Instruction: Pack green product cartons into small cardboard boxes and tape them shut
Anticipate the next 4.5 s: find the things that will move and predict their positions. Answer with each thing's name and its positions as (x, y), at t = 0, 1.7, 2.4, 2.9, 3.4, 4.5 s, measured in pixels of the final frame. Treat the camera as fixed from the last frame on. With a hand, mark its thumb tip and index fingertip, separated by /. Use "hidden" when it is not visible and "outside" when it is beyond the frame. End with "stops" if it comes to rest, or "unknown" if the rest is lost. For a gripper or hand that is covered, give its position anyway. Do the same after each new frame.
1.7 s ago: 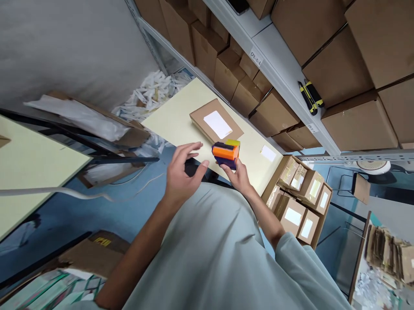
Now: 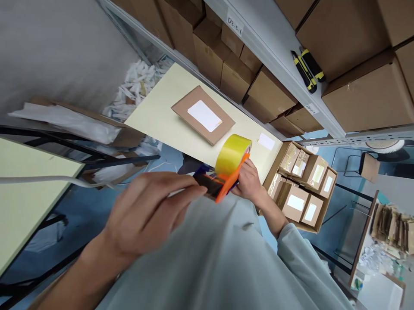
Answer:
small cardboard box with white label: (203, 115) hidden (206, 112) (208, 112) hidden (222, 129)
orange tape dispenser with yellow roll: (228, 166) (236, 158) (234, 163) (248, 135) (223, 148) (255, 153)
right hand: (221, 178)/(226, 178) (229, 165)/(234, 164) (228, 170)/(233, 168) (244, 140)/(247, 140) (227, 155)/(224, 152) (254, 160)/(254, 157)

